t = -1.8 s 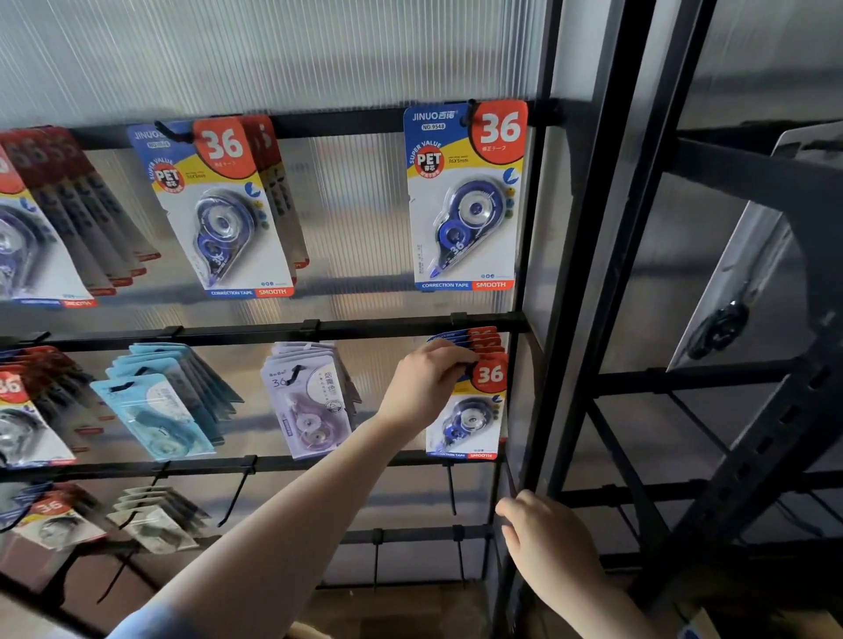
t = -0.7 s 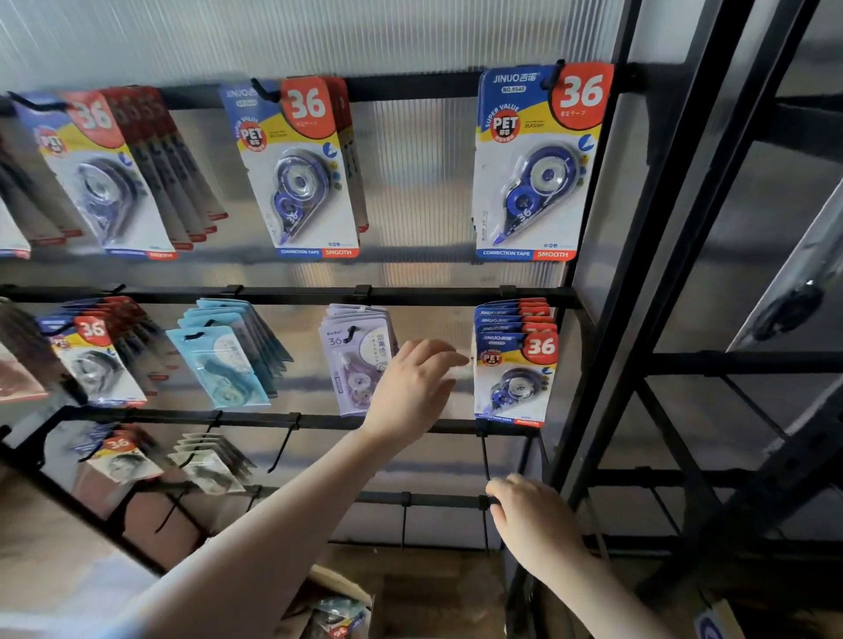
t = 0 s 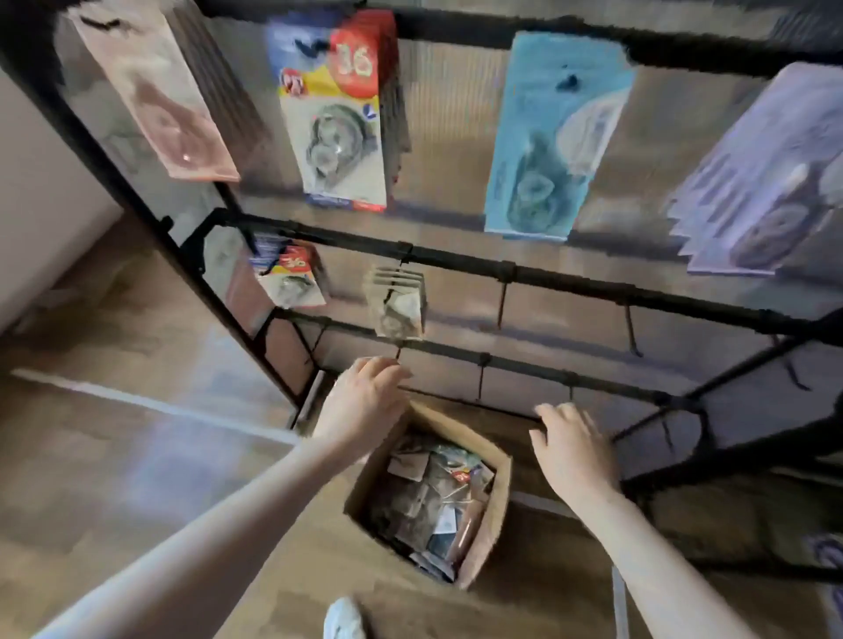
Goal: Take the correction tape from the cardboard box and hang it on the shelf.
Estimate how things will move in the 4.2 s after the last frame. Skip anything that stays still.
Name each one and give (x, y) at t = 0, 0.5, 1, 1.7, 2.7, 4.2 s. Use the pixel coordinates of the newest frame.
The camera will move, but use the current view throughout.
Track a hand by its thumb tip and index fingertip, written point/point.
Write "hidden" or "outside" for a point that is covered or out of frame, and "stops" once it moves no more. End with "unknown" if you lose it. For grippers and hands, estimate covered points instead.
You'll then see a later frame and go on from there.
light blue correction tape pack: (457, 457) (457, 457) (457, 457) (453, 453) (459, 468) (473, 470)
blue correction tape on red-blue 36 card: (410, 461) (410, 461) (410, 461) (403, 472) (399, 482) (411, 526)
left hand: (404, 400)/(406, 381) (393, 472)/(396, 456) (393, 477)/(393, 479) (398, 491)/(400, 470) (384, 477)/(386, 473) (414, 515)/(414, 482)
right hand: (533, 418)/(534, 396) (462, 472)/(465, 463) (463, 480)/(465, 469) (463, 455)/(465, 465) (470, 454)/(468, 459) (478, 456)/(477, 461)

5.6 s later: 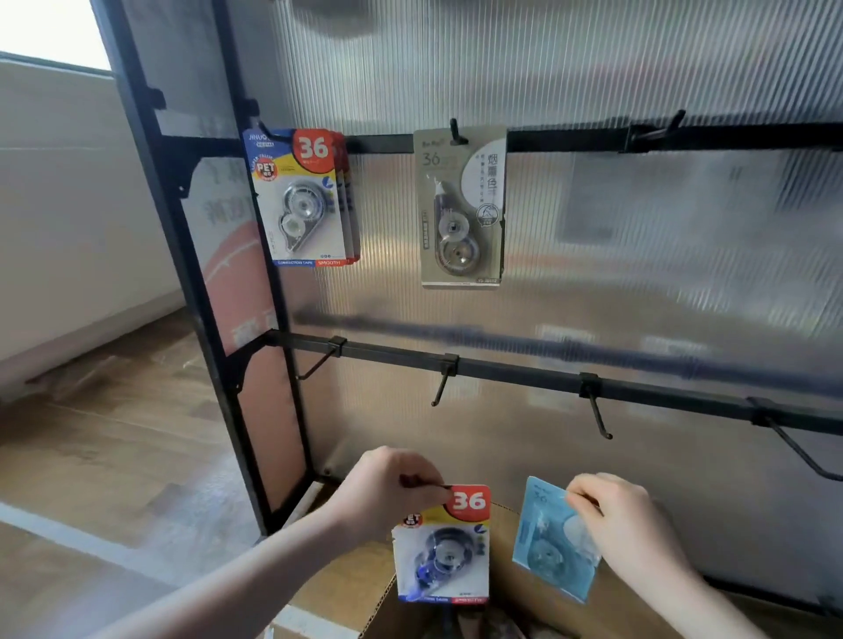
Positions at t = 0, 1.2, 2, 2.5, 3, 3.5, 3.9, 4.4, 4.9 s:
light blue correction tape pack: (558, 539) outside hidden hidden outside hidden hidden outside outside
blue correction tape on red-blue 36 card: (443, 547) (705, 20) outside outside outside outside outside outside outside
left hand: (449, 491)/(445, 493) outside outside outside outside outside outside outside outside
right hand: (567, 490)/(568, 513) outside outside outside outside outside outside outside outside

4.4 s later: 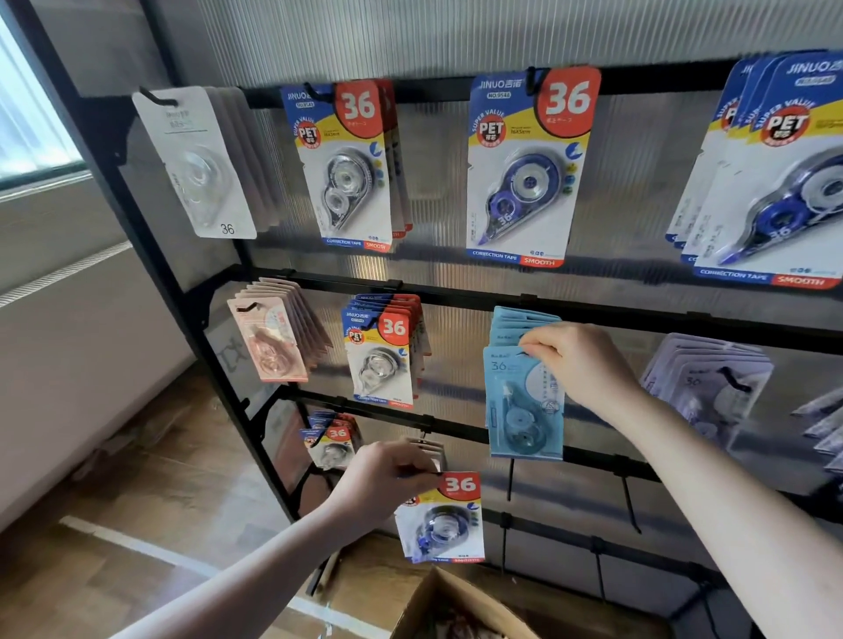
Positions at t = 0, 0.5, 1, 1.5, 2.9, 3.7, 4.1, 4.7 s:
blue correction tape on red-blue 36 card: (441, 519) (449, 512) (466, 493) (489, 458) (539, 167) (532, 182) (536, 176) (536, 176)
left hand: (441, 476)/(440, 476) (448, 469)/(446, 469) (468, 450)/(466, 449) (487, 408)/(490, 410) (521, 58)/(536, 57) (510, 103)/(512, 51) (542, 192)/(519, 65) (532, 191)/(512, 65)
right hand: (529, 339)/(520, 337) (537, 345)/(535, 346) (555, 380)/(539, 346) (590, 380)/(575, 349) (610, 332)/(587, 294) (601, 351)/(580, 321) (579, 371)/(559, 338) (575, 383)/(560, 361)

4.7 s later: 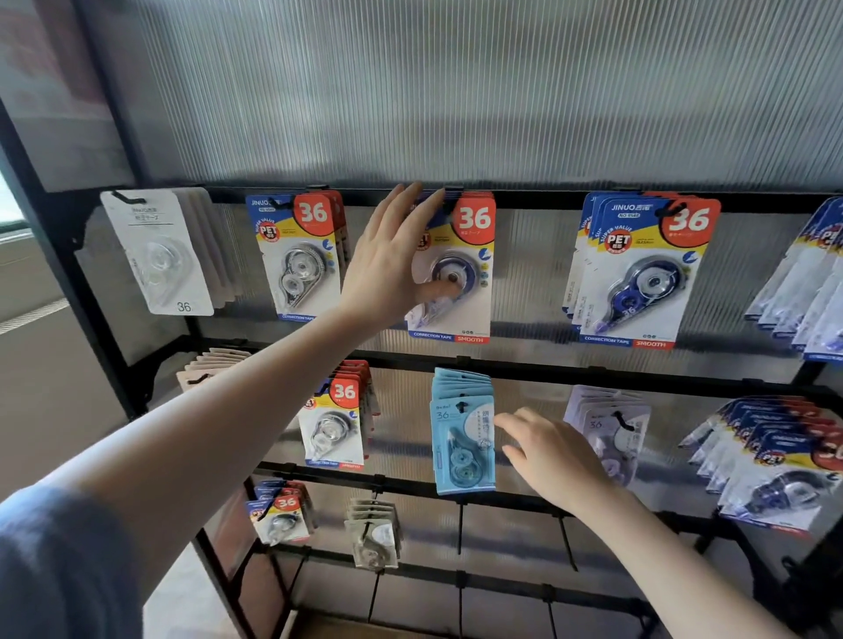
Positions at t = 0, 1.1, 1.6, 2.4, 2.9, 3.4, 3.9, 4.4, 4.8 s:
left hand: (454, 281)/(433, 192) outside/(374, 627) outside outside outside outside outside outside outside
right hand: (501, 434)/(489, 415) outside outside outside outside outside outside outside outside

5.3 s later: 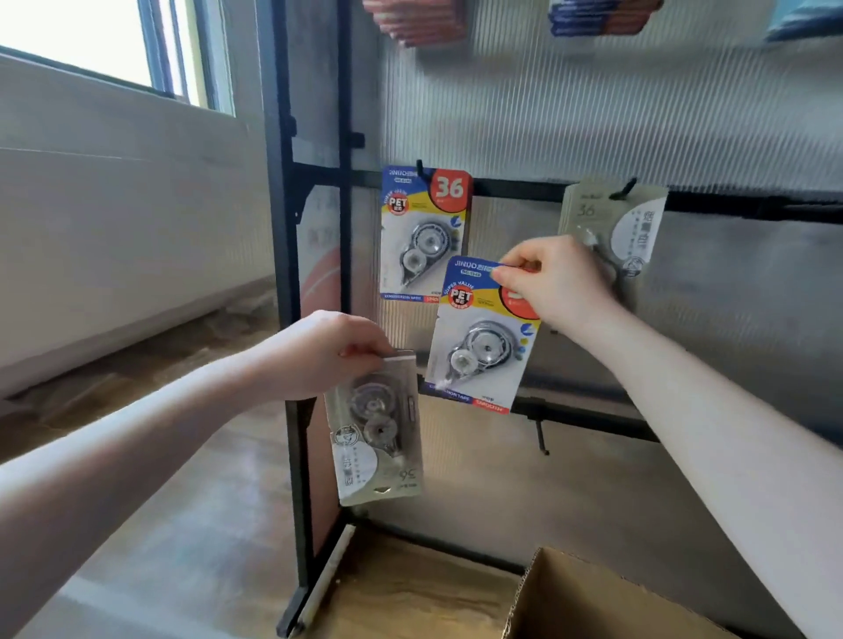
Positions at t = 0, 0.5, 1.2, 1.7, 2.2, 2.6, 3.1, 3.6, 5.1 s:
silver correction tape on red-blue 36 card: (482, 337) (419, 222) (412, 235) (427, 231) stops
beige correction tape pack: (375, 430) (327, 396) (355, 387) (400, 369) (534, 364) (568, 370) (594, 340) (644, 247) (615, 260)
left hand: (376, 359)/(391, 359) (330, 333)/(341, 336) (355, 320)/(365, 324) (389, 301)/(400, 299) (528, 282)/(534, 280) (572, 285)/(579, 285) (495, 337)/(502, 341) (471, 406)/(468, 413) (545, 440)/(543, 442)
right hand: (490, 268)/(491, 277) (414, 141)/(420, 146) (433, 165)/(425, 158) (520, 251)/(509, 228) (571, 440)/(560, 404) (600, 440)/(599, 437) (671, 296)/(676, 297) (633, 165)/(617, 157) (654, 208)/(639, 160)

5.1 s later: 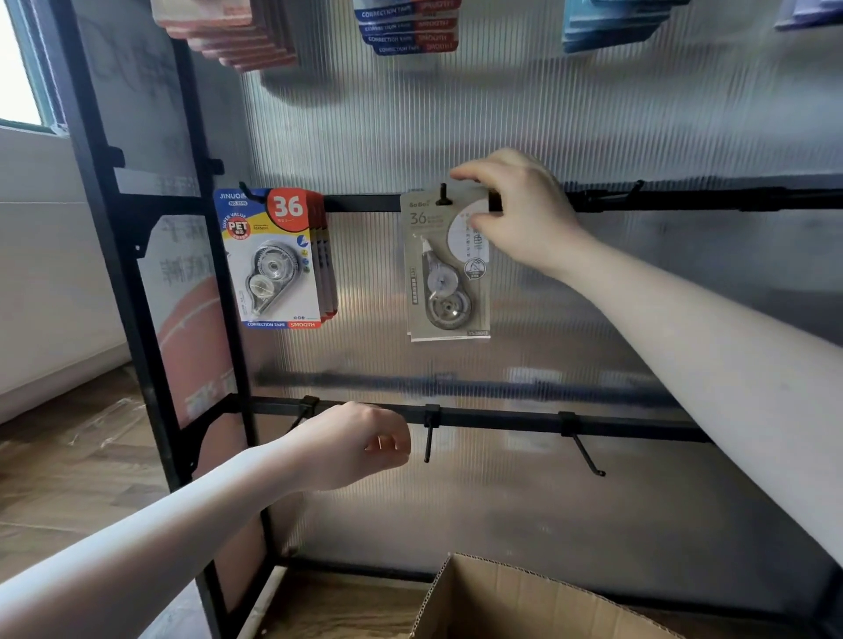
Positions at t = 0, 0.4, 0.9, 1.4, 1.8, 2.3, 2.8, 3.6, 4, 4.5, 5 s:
blue correction tape on red-blue 36 card: hidden outside outside outside outside outside outside outside outside (518, 590) (514, 460)
beige correction tape pack: hidden outside outside outside outside outside outside outside outside (640, 595) (690, 331)
left hand: (408, 451)/(408, 453) (475, 496)/(477, 490) outside outside outside outside outside outside outside (519, 526)/(509, 526) (513, 391)/(504, 395)
right hand: (475, 210)/(455, 167) (608, 409)/(589, 386) outside outside outside outside outside outside outside (619, 532)/(633, 553) (664, 255)/(660, 265)

